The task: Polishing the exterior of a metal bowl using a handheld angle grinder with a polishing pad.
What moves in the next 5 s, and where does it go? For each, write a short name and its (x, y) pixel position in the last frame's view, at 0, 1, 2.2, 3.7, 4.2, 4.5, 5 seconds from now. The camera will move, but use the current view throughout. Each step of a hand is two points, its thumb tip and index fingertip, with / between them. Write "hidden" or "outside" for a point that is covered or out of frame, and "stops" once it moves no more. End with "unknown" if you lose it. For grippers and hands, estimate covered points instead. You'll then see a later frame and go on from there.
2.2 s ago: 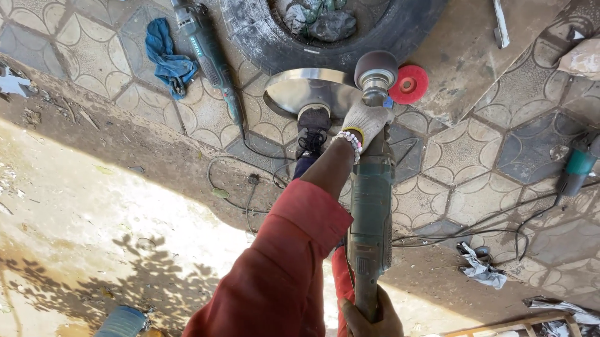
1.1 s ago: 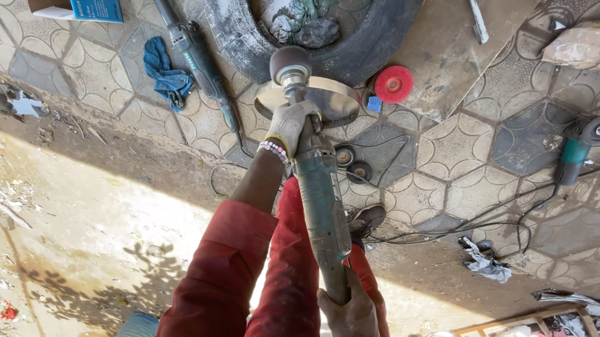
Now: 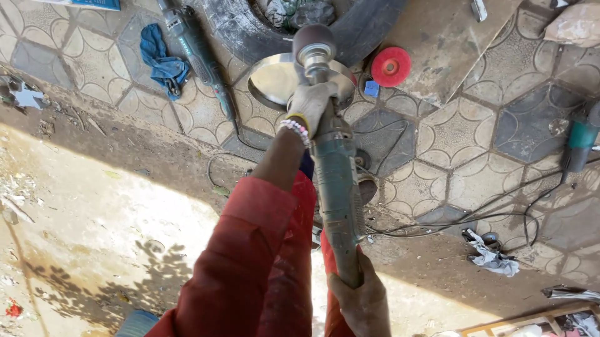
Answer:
large green grinder with dark polishing drum: (333, 159) (331, 163) (296, 156) (304, 212) (361, 173) (365, 169) (319, 156)
left hand: (336, 96)/(330, 95) (342, 100)/(333, 97) (288, 91)/(288, 97) (273, 161)/(271, 168) (362, 102)/(360, 105) (366, 105)/(369, 106) (314, 87)/(312, 90)
right hand: (332, 277)/(347, 250) (322, 279)/(335, 258) (316, 266)/(325, 242) (378, 119)/(375, 122) (359, 285)/(378, 276) (356, 278)/(375, 266) (328, 272)/(352, 246)

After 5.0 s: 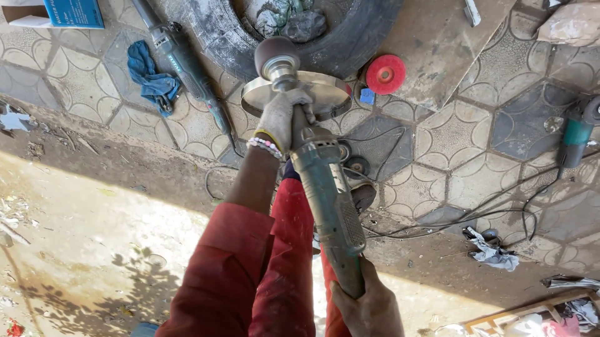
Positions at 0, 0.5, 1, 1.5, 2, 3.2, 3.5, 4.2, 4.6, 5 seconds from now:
large green grinder with dark polishing drum: (319, 170) (355, 170) (321, 168) (303, 171) (329, 174) (305, 178) (345, 182) (314, 170) (346, 172) (338, 168)
left hand: (310, 100)/(308, 102) (354, 102)/(353, 103) (319, 98)/(315, 94) (299, 100)/(289, 97) (328, 109)/(323, 106) (305, 112)/(296, 107) (353, 122)/(349, 117) (317, 108)/(312, 104) (352, 110)/(349, 109) (343, 107)/(335, 104)
right hand: (335, 287)/(357, 258) (350, 289)/(373, 271) (329, 287)/(348, 266) (318, 287)/(341, 254) (337, 292)/(351, 274) (313, 295)/(323, 273) (332, 297)/(343, 278) (317, 292)/(331, 277) (338, 293)/(351, 276) (336, 289)/(354, 258)

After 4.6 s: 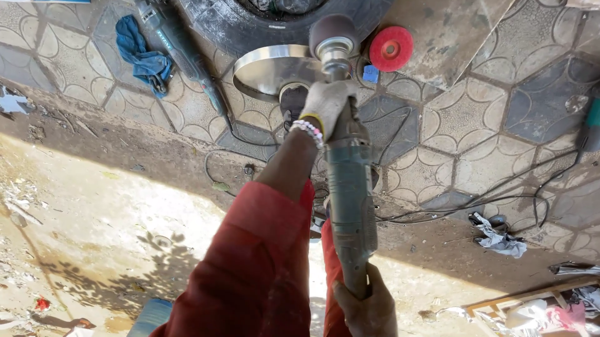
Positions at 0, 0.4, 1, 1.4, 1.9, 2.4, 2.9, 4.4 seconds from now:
large green grinder with dark polishing drum: (348, 161) (340, 156) (302, 153) (289, 159) (357, 166) (280, 167) (355, 166) (293, 152)
left hand: (355, 94)/(352, 93) (345, 91)/(337, 88) (297, 81)/(292, 80) (277, 90)/(275, 92) (363, 92)/(362, 92) (266, 101)/(265, 104) (358, 98)/(358, 95) (289, 81)/(288, 83)
right hand: (338, 283)/(352, 266) (336, 280)/(355, 248) (318, 277)/(332, 258) (311, 277)/(325, 259) (346, 284)/(361, 273) (306, 277)/(320, 257) (341, 283)/(351, 276) (311, 268)/(318, 250)

